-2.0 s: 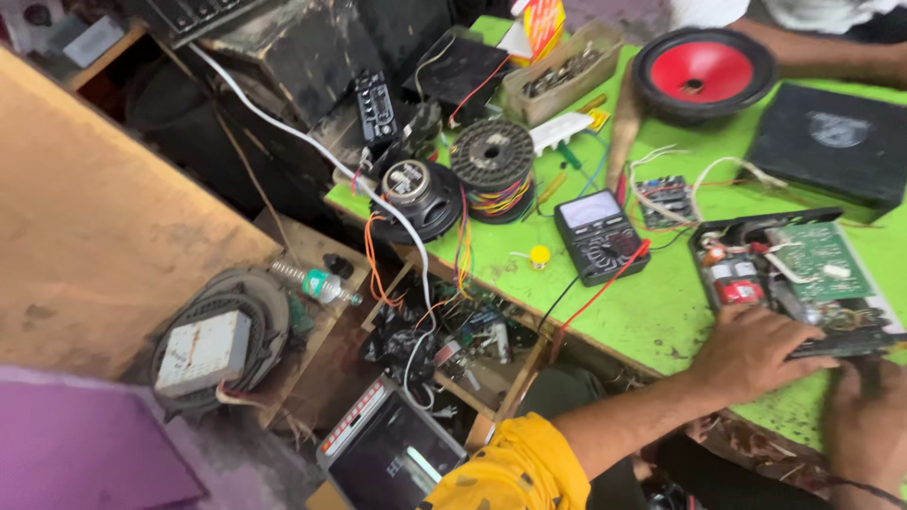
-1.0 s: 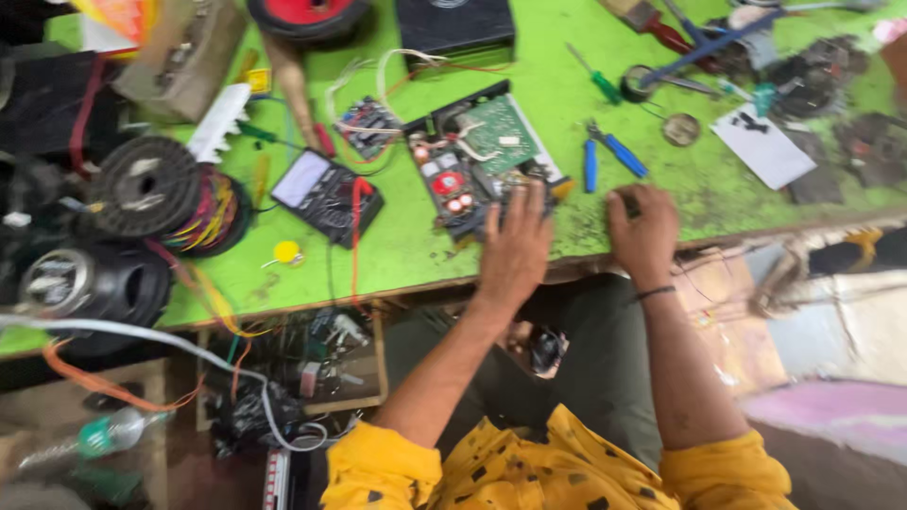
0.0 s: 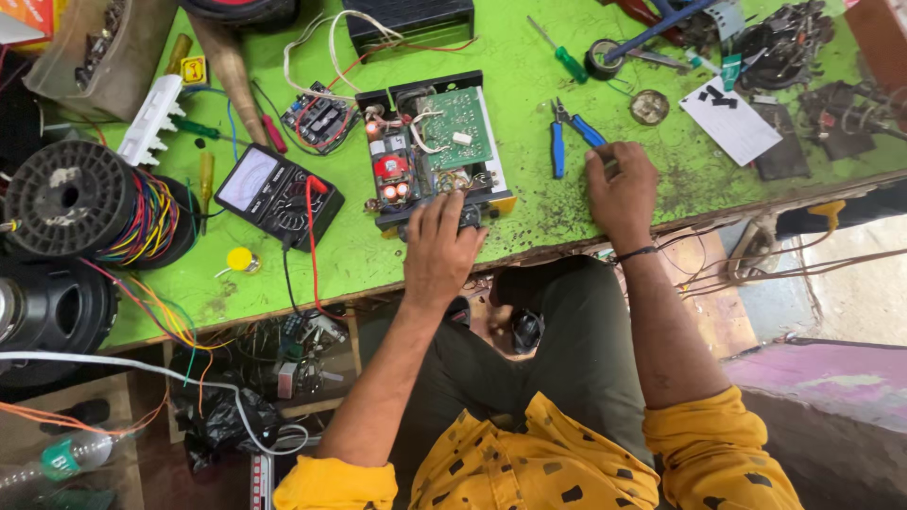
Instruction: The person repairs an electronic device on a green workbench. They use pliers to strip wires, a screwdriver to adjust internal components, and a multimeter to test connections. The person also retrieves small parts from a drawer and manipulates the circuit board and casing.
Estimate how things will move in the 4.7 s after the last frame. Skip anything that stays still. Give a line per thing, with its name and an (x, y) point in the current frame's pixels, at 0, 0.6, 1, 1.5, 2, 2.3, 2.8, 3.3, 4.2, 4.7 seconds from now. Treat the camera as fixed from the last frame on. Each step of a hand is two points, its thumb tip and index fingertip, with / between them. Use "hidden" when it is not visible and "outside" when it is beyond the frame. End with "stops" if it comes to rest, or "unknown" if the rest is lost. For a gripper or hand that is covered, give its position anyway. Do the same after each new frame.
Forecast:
green-handled screwdriver: (561, 54) (546, 25) (586, 228) (524, 206) (519, 181) (511, 177) (518, 176) (519, 173) (628, 169) (627, 147)
right hand: (591, 157)/(597, 160) (558, 43)/(570, 30) (581, 239)/(614, 215) (514, 222)/(539, 198) (495, 197)/(523, 173) (492, 189)/(514, 170) (505, 174)/(519, 174) (505, 169)/(521, 168) (621, 176)/(627, 174) (543, 214)/(552, 199)

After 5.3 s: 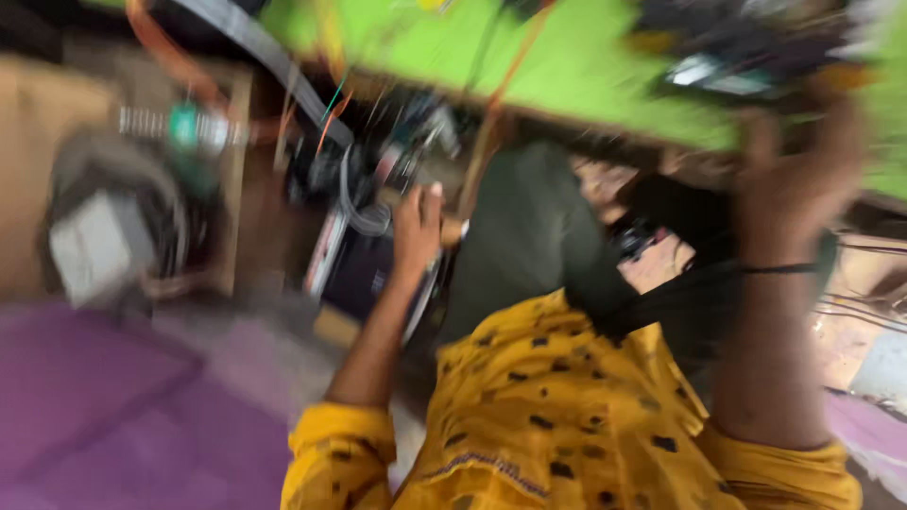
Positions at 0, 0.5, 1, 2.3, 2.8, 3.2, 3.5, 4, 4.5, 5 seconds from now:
open black amplifier chassis: (758, 42) (772, 45) (784, 47) outside outside outside outside outside outside outside
left hand: (437, 188)/(438, 199) (461, 219)/(459, 215) (466, 177)/(472, 166) outside outside outside outside outside outside outside

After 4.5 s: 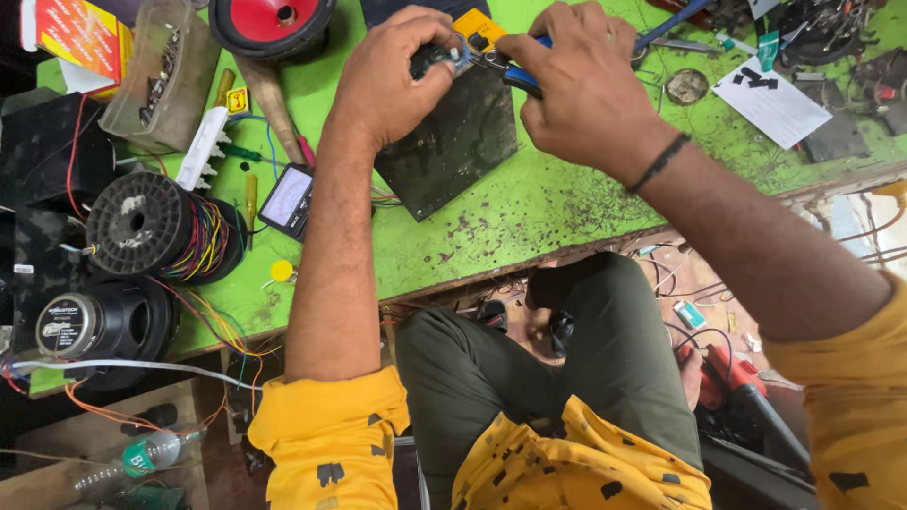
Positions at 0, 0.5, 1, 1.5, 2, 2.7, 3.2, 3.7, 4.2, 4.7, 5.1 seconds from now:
blue-handled cutting pliers: (519, 68) (505, 66) (504, 63) (497, 64) (498, 64) (501, 67) (500, 65) (499, 69) (494, 69) (485, 63) (482, 59)
left hand: (447, 68)/(452, 48) (440, 64)/(456, 45) (443, 68)/(456, 47) (444, 67)/(459, 48) (448, 63)/(460, 45) (456, 53)/(460, 42) stops
right hand: (537, 99)/(512, 48) (526, 95)/(497, 41) (528, 86)/(509, 45) (524, 88)/(509, 43) (516, 92)/(512, 40) (511, 96)/(509, 46) (505, 96)/(515, 42) (501, 95)/(511, 40) (502, 97)/(505, 45) (510, 81)/(497, 45) (504, 82)/(501, 44)

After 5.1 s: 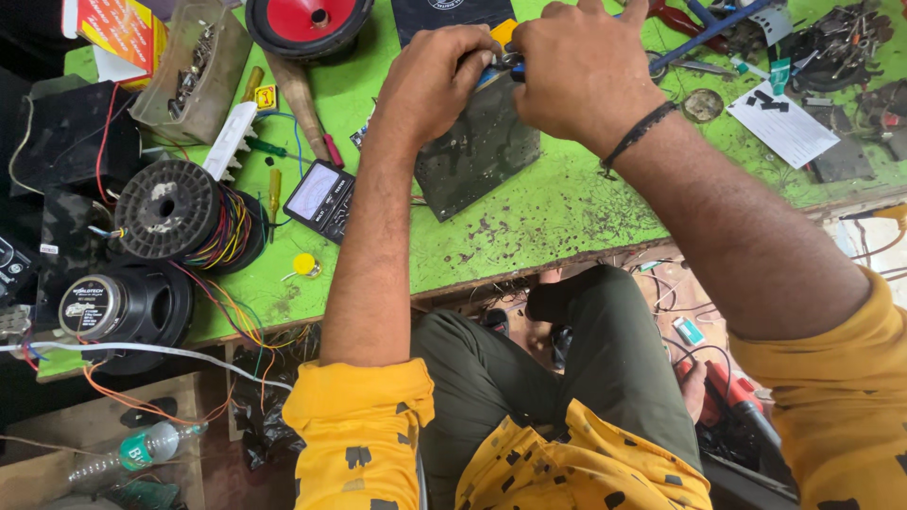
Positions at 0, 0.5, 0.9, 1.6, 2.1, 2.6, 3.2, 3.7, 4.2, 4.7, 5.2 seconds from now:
blue-handled cutting pliers: (519, 67) (520, 66) (523, 72) (530, 60) (531, 66) (527, 73) (526, 68) (525, 65) (525, 77) (524, 67) (531, 42)
right hand: (532, 92)/(530, 55) (528, 90)/(540, 61) (533, 98)/(536, 54) (535, 84)/(508, 54) (536, 99)/(537, 56) (527, 99)/(551, 55) (529, 98)/(547, 56) (531, 93)/(548, 52) (518, 99)/(538, 57) (521, 92)/(539, 54) (537, 69)/(537, 26)

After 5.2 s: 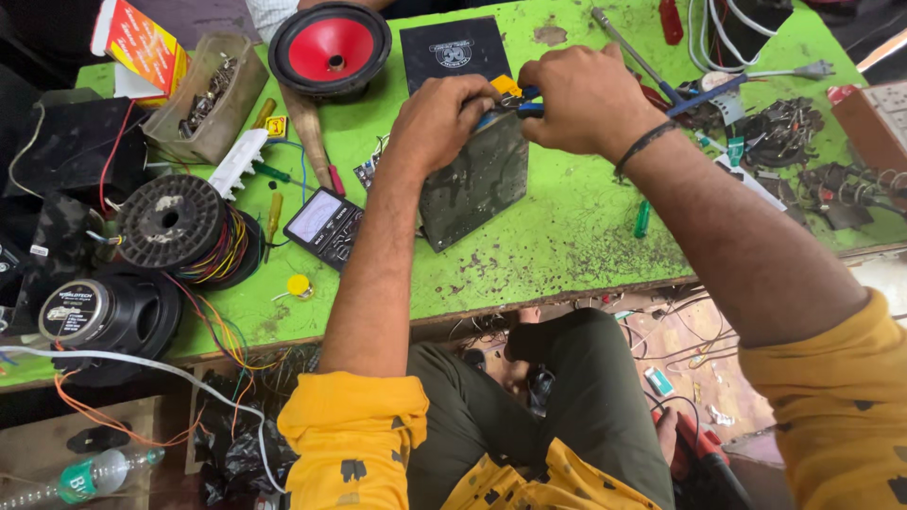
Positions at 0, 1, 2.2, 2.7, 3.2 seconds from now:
open black amplifier chassis: (472, 170) (471, 168) (465, 163) (445, 151) (445, 145)
blue-handled cutting pliers: (529, 102) (570, 193) (590, 212) stops
wooden compartment drawer of parts: hidden hidden (480, 333) (481, 313) (495, 326)
left hand: (490, 102)/(496, 96) (493, 105)/(491, 97) (477, 103)/(473, 97) (461, 88)/(455, 95) (462, 73)/(456, 73)
right hand: (532, 125)/(534, 90) (557, 209)/(580, 179) (488, 311)/(497, 294) (496, 313)/(495, 294) (513, 355)/(518, 323)

